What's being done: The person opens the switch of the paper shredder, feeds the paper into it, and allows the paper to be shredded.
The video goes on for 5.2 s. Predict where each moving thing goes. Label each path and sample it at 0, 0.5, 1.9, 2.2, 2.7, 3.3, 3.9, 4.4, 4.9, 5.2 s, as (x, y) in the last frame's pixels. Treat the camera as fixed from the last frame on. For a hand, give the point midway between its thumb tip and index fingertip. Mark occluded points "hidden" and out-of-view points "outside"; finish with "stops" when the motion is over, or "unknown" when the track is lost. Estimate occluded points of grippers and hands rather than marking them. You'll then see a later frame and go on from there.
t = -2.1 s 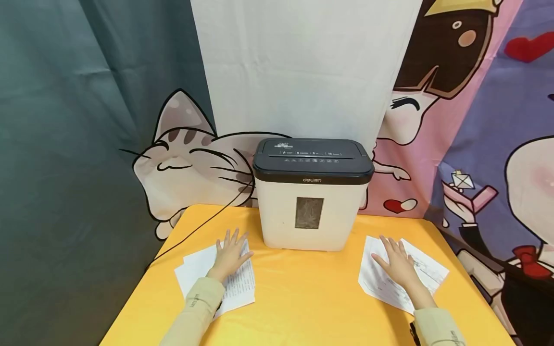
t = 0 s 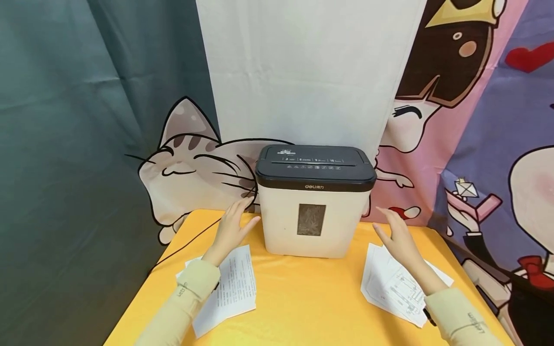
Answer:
left hand: (255, 208) (258, 190) (294, 151) (299, 154) (297, 153) (291, 157) stops
right hand: (375, 217) (372, 201) (347, 164) (347, 162) stops

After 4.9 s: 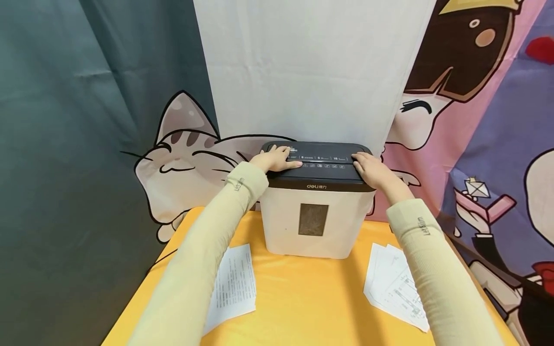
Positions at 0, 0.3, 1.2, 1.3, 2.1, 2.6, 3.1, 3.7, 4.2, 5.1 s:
right hand: (354, 158) (354, 158) (360, 160) (361, 160) (345, 172) (327, 198) (313, 222) (296, 242) (279, 265) (259, 294)

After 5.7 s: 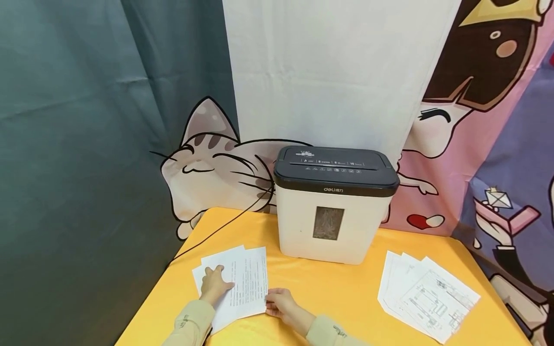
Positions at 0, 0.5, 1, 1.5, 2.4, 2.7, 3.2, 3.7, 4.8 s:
printed text sheet: (245, 284) (245, 284) (263, 283) (273, 284) (285, 282) (285, 280) (287, 273) (293, 271) (310, 255)
left hand: (226, 279) (225, 279) (232, 267) (238, 266) (260, 275) (260, 273) (261, 268) (266, 267) (281, 249)
right hand: (263, 298) (266, 305) (287, 294) (299, 282) (316, 272) (317, 274) (319, 271) (321, 273) (341, 258)

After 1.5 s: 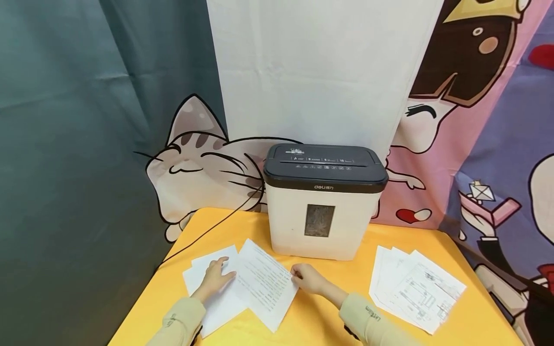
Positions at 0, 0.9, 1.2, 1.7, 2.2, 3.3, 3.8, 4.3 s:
printed text sheet: (265, 284) (277, 283) (277, 280) (280, 273) (285, 271) (303, 254) (308, 239) (313, 224)
left hand: (229, 267) (252, 276) (252, 274) (253, 268) (258, 267) (272, 249) (276, 234) (279, 218)
right hand: (292, 281) (308, 270) (309, 272) (312, 269) (313, 271) (333, 255) (340, 243) (349, 226)

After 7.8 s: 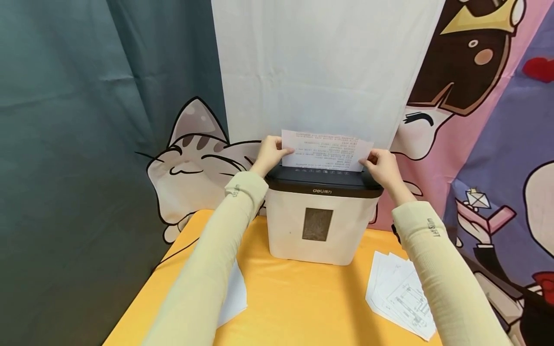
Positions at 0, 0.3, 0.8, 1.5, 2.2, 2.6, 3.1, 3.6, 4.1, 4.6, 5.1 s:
printed text sheet: (325, 152) (325, 154) (322, 155) (322, 160) (320, 167) hidden hidden hidden hidden hidden hidden
left hand: (292, 147) (292, 151) (289, 155) (289, 157) (293, 158) (288, 158) (274, 162) (255, 171) (247, 199) (240, 231) (233, 249)
right hand: (362, 160) (361, 163) (361, 166) (361, 166) (355, 165) (352, 164) (340, 166) (319, 175) (296, 206) (286, 233) (278, 254)

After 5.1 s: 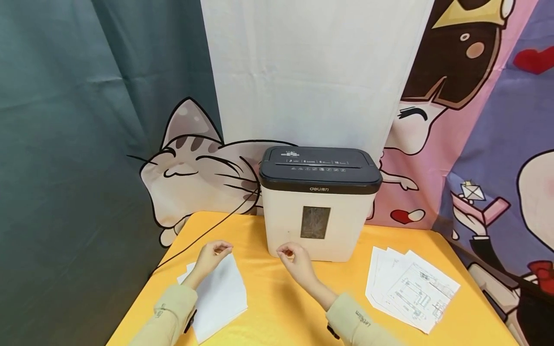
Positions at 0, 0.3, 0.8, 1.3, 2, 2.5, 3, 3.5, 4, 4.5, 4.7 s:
blank white sheet: (220, 294) (220, 294) (220, 294) (220, 294) (218, 294) (220, 295) (221, 294) (223, 288) (226, 284) (240, 269) (243, 268)
left hand: (231, 250) (224, 257) (211, 267) (205, 268) (203, 272) (204, 274) (202, 274) (203, 271) (202, 271) (214, 262) (216, 264)
right hand: (277, 254) (267, 269) (254, 289) (253, 295) (250, 299) (250, 299) (252, 298) (255, 296) (261, 292) (259, 292) (266, 289)

